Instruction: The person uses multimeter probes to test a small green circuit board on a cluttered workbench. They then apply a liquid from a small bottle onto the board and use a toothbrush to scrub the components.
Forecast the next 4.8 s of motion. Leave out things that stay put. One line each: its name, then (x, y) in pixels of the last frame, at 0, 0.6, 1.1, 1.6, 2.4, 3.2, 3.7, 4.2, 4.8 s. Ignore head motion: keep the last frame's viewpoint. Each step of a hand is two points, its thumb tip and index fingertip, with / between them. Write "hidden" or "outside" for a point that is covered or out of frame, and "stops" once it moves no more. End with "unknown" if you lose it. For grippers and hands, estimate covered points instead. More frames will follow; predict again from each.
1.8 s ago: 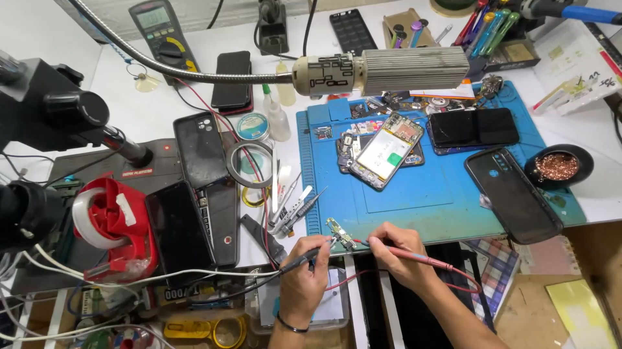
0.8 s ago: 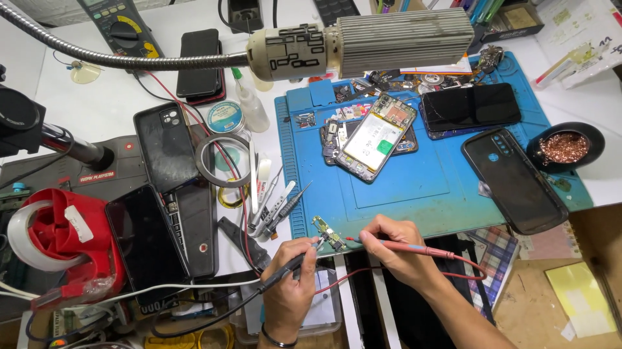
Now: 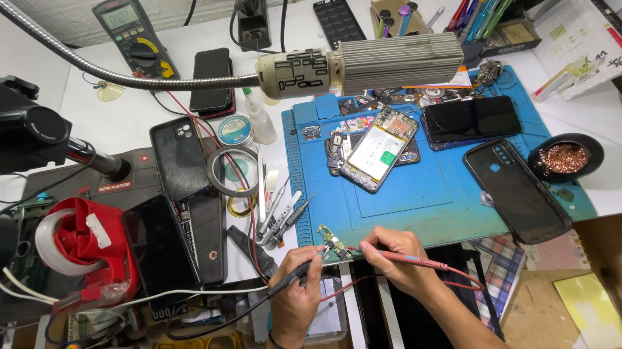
red multimeter probe: (403, 258) (407, 251) (407, 250) (402, 249) stops
black multimeter probe: (294, 276) (293, 274) (294, 274) (295, 270) (296, 266) stops

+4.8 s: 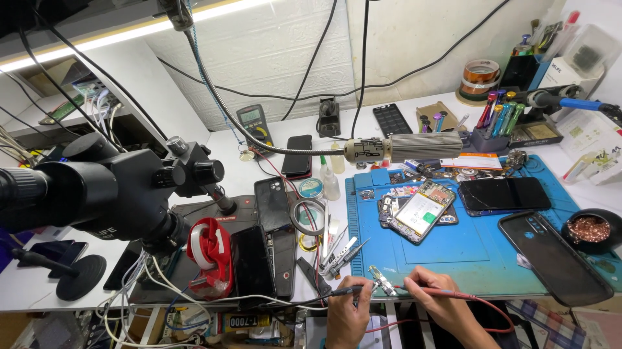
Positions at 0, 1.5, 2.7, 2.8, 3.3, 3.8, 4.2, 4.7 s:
red multimeter probe: (437, 292) (449, 303) stops

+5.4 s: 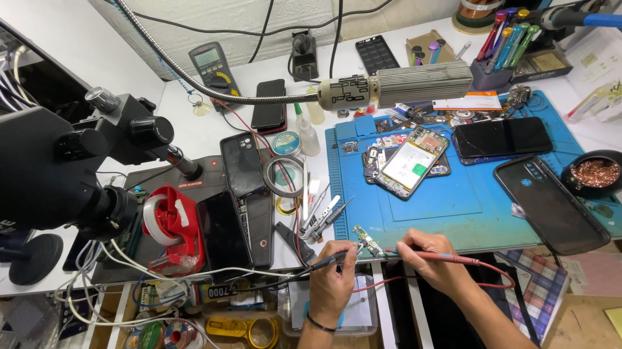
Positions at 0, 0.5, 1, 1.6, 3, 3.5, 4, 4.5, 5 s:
red multimeter probe: (435, 256) (435, 256) (434, 256) (434, 255) (430, 258) (430, 259) (429, 258) (436, 258) (410, 322)
black multimeter probe: (331, 259) (332, 259) (331, 259) (330, 259) (330, 260) (331, 260) (329, 260) (329, 261) (319, 312)
left hand: (353, 250)/(353, 249) (354, 250)/(352, 249) (353, 250)/(353, 249) (353, 250)/(353, 249) (354, 249)/(354, 250) (355, 250)/(354, 250) (354, 250)/(353, 250) (354, 250)/(353, 249) (345, 323)/(353, 328)
right hand: (399, 246)/(408, 259) (399, 246)/(407, 259) (398, 246)/(407, 260) (399, 246)/(407, 259) (395, 245)/(401, 258) (395, 245)/(400, 258) (396, 246)/(401, 258) (401, 242)/(402, 250) (399, 301)/(386, 339)

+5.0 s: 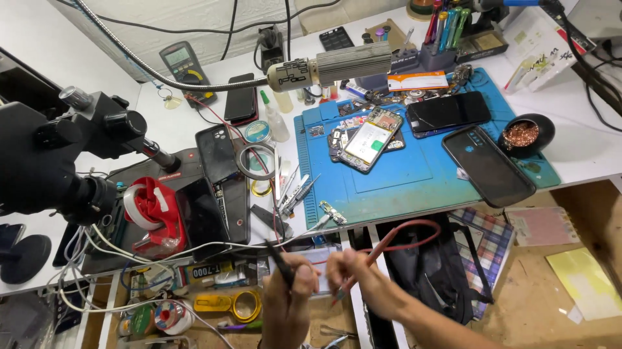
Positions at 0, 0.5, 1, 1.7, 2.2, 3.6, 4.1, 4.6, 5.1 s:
small green circuit board: (332, 213) (332, 213) (332, 213) (344, 240) (359, 287) (394, 235) (393, 240) (395, 240) (390, 237)
white charging cable: (209, 243) (209, 243) (209, 243) (211, 257) (200, 269) stops

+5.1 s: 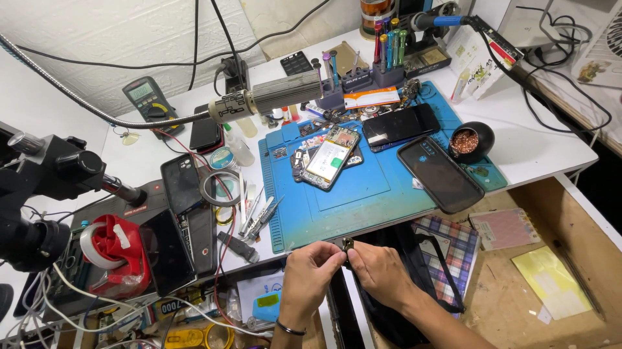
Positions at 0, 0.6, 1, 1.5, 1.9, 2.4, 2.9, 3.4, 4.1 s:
small green circuit board: (347, 249) (348, 244) (347, 247) (356, 238) (357, 239) (355, 245) (351, 250) (350, 253) (347, 256)
left hand: (342, 254)/(344, 260) (347, 251)/(343, 257) (342, 254)/(341, 257) (350, 244)/(348, 251) (350, 246)/(349, 249) (345, 246)/(345, 255) (342, 249)/(349, 247) (349, 256)/(350, 261) (346, 259)/(346, 262)
right hand: (351, 251)/(363, 268) (353, 249)/(362, 265) (351, 251)/(359, 267) (359, 244)/(366, 260) (359, 243)/(361, 255) (357, 243)/(363, 265) (353, 244)/(342, 261) (352, 248)/(356, 270) (348, 251)/(356, 272)

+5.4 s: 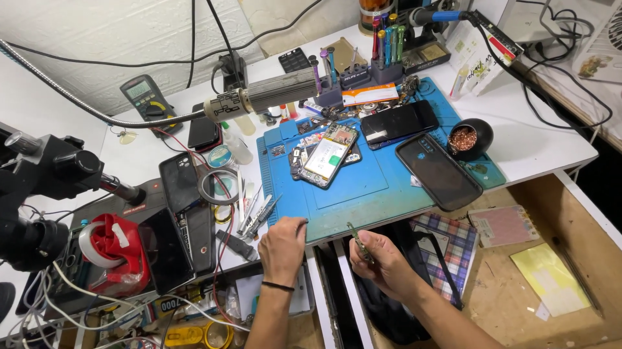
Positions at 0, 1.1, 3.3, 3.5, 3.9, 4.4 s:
small green circuit board: (361, 245) (360, 246) hidden hidden (372, 235) (364, 257)
left hand: (304, 226)/(303, 224) (349, 243)/(356, 253) (164, 124)/(159, 115) (163, 125)/(156, 125) (211, 184)/(203, 201) (355, 261)/(361, 249)

